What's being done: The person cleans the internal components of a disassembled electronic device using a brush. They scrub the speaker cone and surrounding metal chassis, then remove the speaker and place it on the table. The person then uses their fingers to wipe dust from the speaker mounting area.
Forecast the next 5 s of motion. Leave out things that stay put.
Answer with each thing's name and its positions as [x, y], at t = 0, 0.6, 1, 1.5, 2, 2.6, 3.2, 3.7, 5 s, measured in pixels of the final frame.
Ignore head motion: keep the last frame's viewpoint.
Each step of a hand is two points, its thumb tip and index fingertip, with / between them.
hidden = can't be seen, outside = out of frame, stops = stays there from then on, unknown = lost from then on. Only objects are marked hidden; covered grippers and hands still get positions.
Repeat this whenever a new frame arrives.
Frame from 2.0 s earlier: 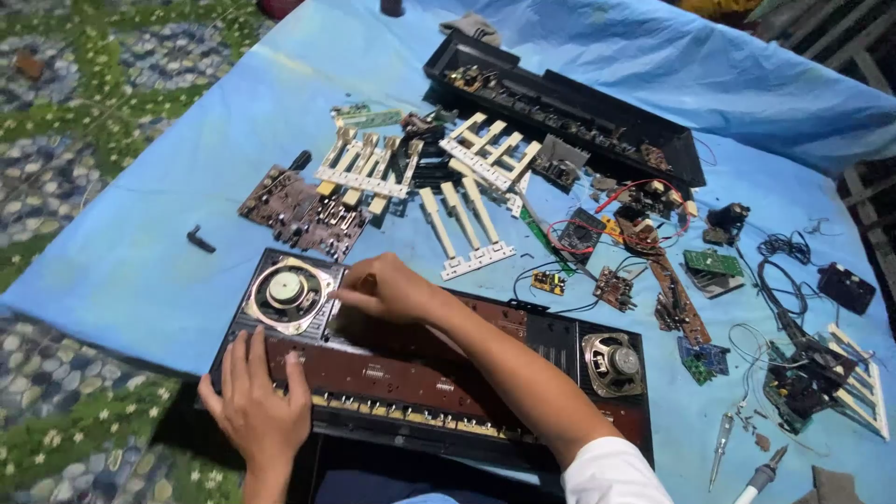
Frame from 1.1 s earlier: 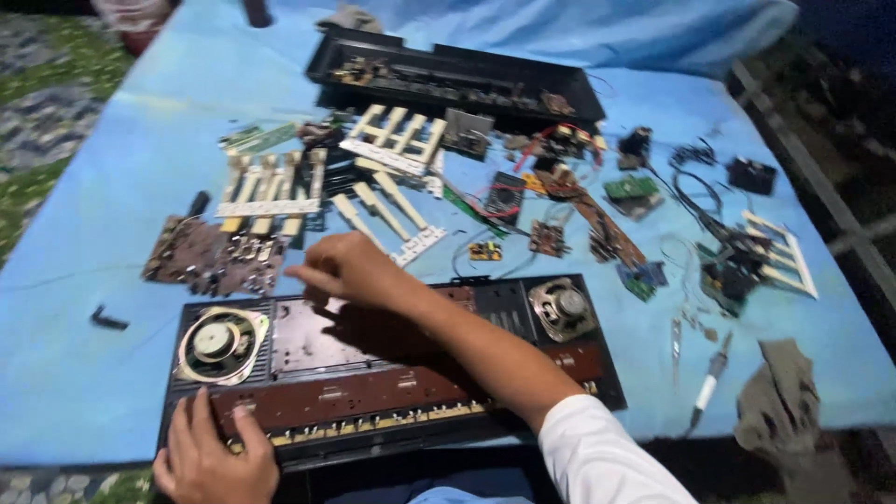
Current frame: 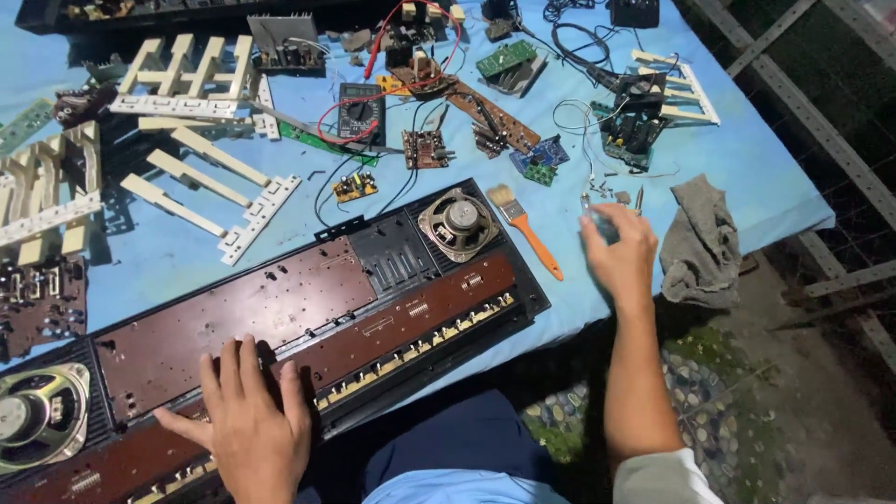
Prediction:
clear-handled screwdriver: [587, 209] [576, 173] [567, 200] [576, 219] [512, 202] [511, 206] [512, 208] [512, 207] [496, 213]
right hand: [582, 226]/[594, 211] [572, 191]/[583, 154] [569, 207]/[570, 177] [580, 198]/[593, 175] [530, 189]/[539, 161] [524, 199]/[541, 173] [525, 200]/[542, 174] [526, 198]/[547, 175] [509, 198]/[507, 191]

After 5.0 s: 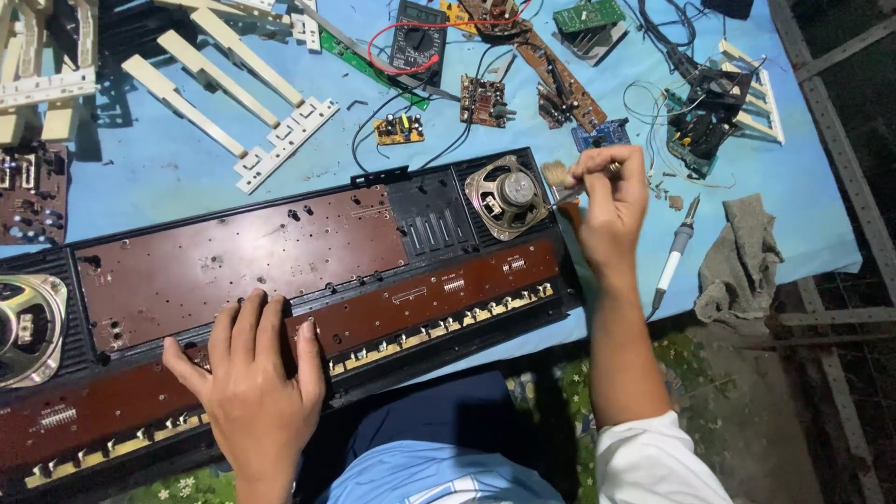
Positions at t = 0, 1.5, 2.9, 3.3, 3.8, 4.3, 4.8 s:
clear-handled screwdriver: [577, 189] [564, 201] [581, 208] stops
right hand: [588, 173]/[593, 165] [636, 146]/[616, 188] [647, 158]/[629, 192] [652, 150]/[624, 177] [626, 152]/[608, 193] [633, 148]/[618, 189] [637, 148]/[614, 186]

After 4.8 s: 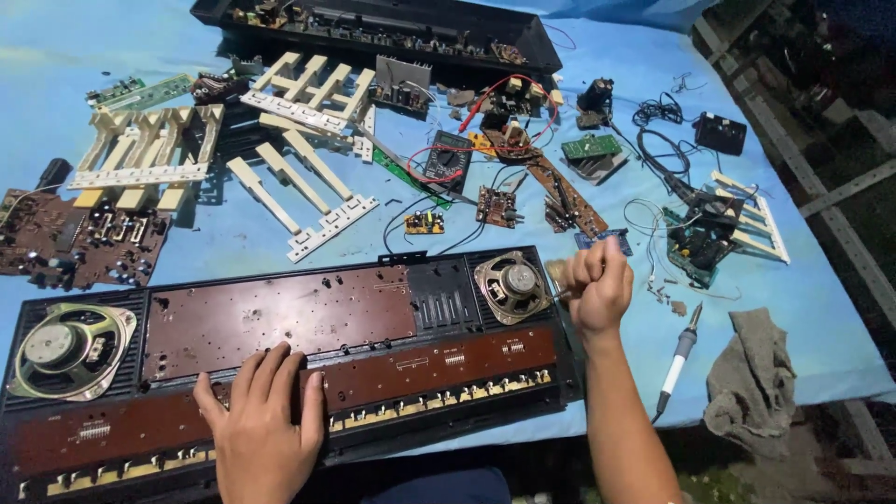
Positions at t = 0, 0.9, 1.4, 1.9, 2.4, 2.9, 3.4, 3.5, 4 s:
right hand: [616, 244]/[599, 275] [617, 235]/[595, 258] [620, 231]/[595, 255] [597, 231]/[592, 269] [581, 225]/[586, 266] [601, 224]/[584, 257] [619, 225]/[596, 254] [613, 234]/[603, 268] [598, 232]/[597, 278]

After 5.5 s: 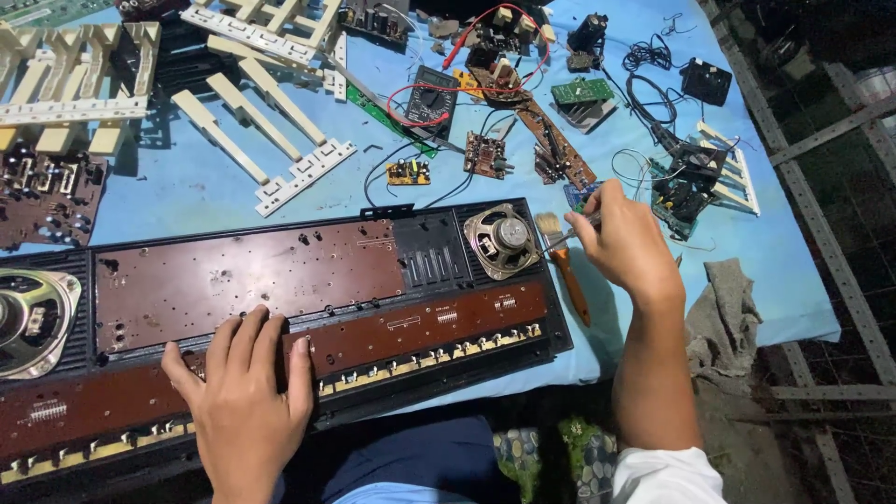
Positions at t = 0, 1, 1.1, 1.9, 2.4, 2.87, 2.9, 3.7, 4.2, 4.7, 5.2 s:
clear-handled screwdriver: [573, 232] [573, 232] [574, 234] [583, 221] [633, 204] [635, 196] [631, 197] [545, 190] [545, 188] [543, 189] [531, 186]
right hand: [571, 221]/[595, 214] [575, 235]/[586, 214] [572, 228]/[593, 211] [588, 216]/[601, 197] [636, 198]/[651, 189] [641, 194]/[637, 177] [636, 194]/[633, 176] [566, 163]/[566, 146] [566, 161]/[566, 147] [568, 158]/[560, 144] [547, 148]/[536, 140]

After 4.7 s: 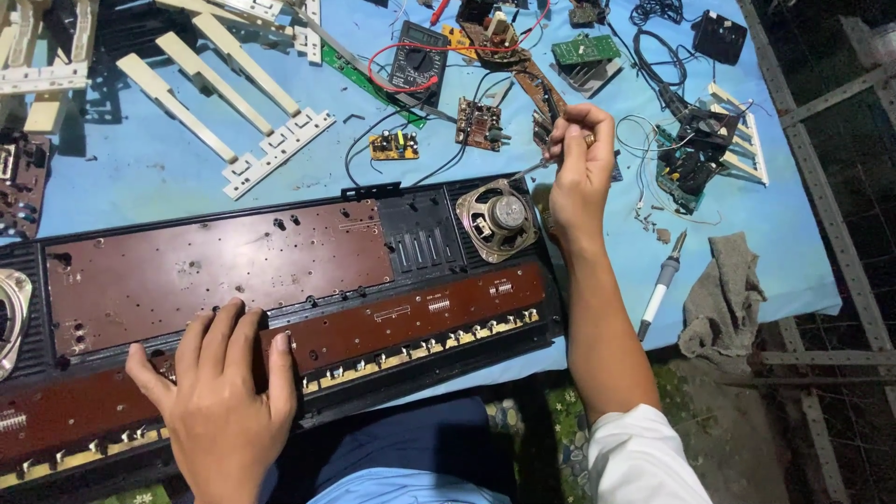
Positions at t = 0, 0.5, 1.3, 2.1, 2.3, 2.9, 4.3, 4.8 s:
clear-handled screwdriver: [543, 162] [531, 159] [524, 167] [534, 154] [535, 151] [534, 153] stops
right hand: [572, 128]/[565, 111] [550, 116]/[538, 106] [569, 106]/[557, 145] [544, 109]/[557, 125] [530, 138]/[550, 126] [539, 135]/[531, 123] [578, 110]/[554, 114] [578, 110]/[555, 112]

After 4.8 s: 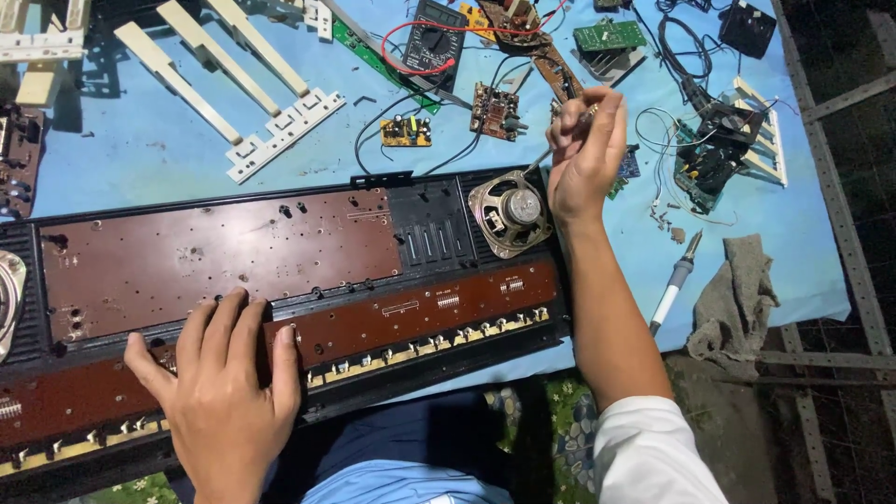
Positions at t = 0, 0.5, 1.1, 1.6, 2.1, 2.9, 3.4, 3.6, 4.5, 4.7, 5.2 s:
clear-handled screwdriver: [554, 147] [555, 143] [555, 148] [555, 146] [557, 144] [605, 132] [563, 153] [518, 169] [508, 170] stops
right hand: [612, 99]/[586, 101] [620, 102]/[577, 107] [615, 100]/[598, 103] [614, 101]/[579, 110] [626, 101]/[573, 94] [678, 99]/[647, 95] [635, 112]/[599, 114] [566, 122]/[534, 135] [553, 127]/[523, 137] [553, 128]/[523, 137] [549, 131]/[520, 146]

